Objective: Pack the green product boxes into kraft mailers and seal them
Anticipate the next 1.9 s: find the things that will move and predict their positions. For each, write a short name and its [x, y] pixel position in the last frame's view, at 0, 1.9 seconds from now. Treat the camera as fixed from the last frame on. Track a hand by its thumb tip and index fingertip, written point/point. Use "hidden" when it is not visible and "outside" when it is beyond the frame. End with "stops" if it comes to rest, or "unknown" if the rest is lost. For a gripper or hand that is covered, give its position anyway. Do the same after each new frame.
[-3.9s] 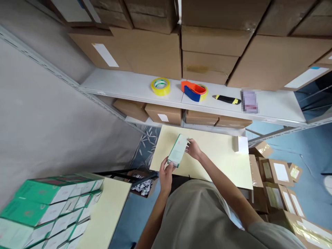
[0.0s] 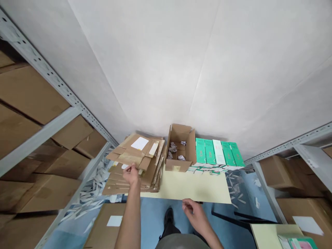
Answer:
brown kraft cardboard mailer: [134, 153] outside
left hand: [134, 160]/[129, 166] outside
right hand: [182, 204]/[180, 204] outside

